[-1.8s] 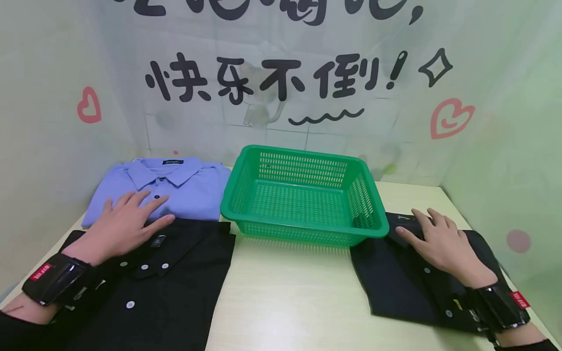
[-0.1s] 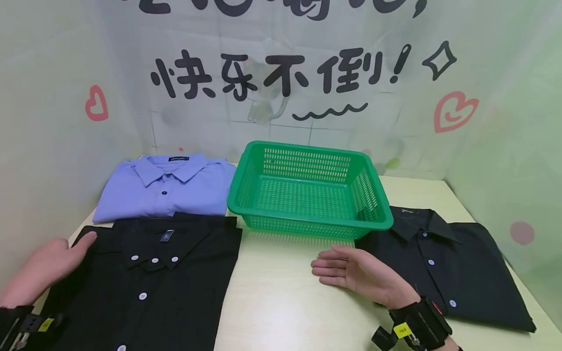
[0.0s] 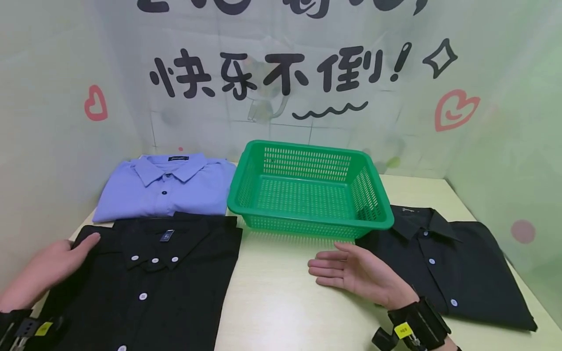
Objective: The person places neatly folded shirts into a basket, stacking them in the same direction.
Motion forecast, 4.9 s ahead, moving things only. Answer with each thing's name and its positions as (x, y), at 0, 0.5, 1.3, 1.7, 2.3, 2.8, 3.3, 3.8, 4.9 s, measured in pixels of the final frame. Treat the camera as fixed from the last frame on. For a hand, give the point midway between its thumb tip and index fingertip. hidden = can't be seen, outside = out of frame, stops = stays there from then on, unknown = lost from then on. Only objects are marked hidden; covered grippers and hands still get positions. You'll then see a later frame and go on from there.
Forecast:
black folded shirt with white buttons and button-down collar: (145, 289) (148, 293) (190, 309) (194, 312) (210, 310) (234, 319) (245, 320) (247, 322) (260, 314)
left hand: (91, 245) (115, 250) (149, 252) (154, 248) (168, 238) (191, 262) (196, 265) (196, 266) (200, 256)
right hand: (320, 247) (312, 252) (301, 261) (294, 264) (283, 275) (286, 274) (296, 273) (299, 280) (314, 264)

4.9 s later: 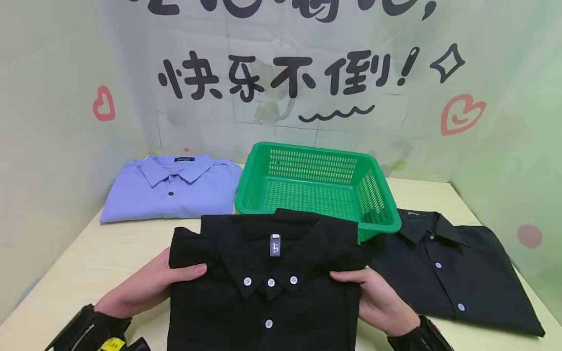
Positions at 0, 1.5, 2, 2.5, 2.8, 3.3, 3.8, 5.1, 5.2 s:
black folded shirt with white buttons and button-down collar: (269, 316) (342, 236) (343, 203) (336, 194) (327, 202) (317, 213) (318, 208) (316, 186) (315, 186)
left hand: (208, 257) (269, 185) (274, 163) (272, 161) (270, 170) (267, 177) (271, 174) (268, 154) (269, 153)
right hand: (321, 267) (387, 198) (389, 181) (384, 172) (372, 177) (362, 190) (360, 189) (350, 167) (349, 166)

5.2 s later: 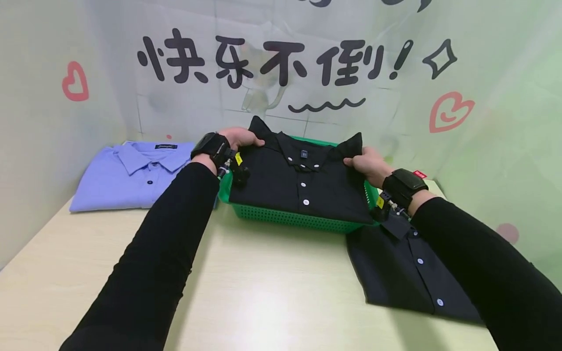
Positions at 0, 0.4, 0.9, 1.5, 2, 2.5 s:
right hand: (338, 161) (341, 159) (341, 163) (339, 162) (335, 151) (374, 197)

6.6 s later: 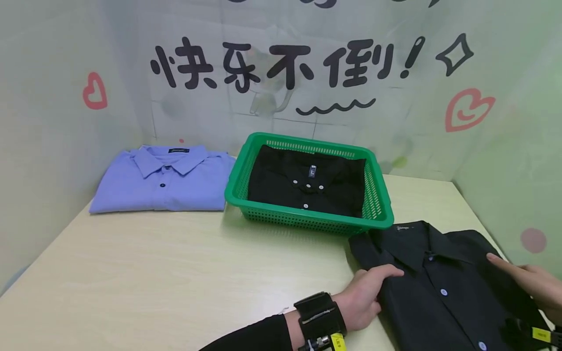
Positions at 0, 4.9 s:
black folded shirt with bluish buttons: (447, 295) (399, 263)
left hand: (390, 270) (350, 229)

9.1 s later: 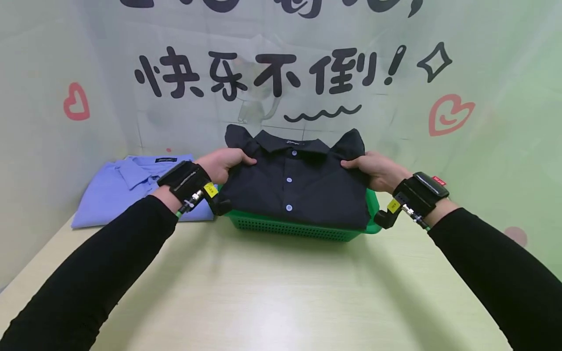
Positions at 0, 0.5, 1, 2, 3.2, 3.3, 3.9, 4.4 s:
black folded shirt with bluish buttons: (290, 182) (292, 181) (292, 186) (292, 193) stops
left hand: (255, 166) (255, 167) (255, 169) (253, 166) (184, 178) (176, 182) (147, 188) (189, 189)
right hand: (336, 165) (335, 162) (335, 166) (339, 173) (346, 199) (336, 205) (263, 243) (236, 238)

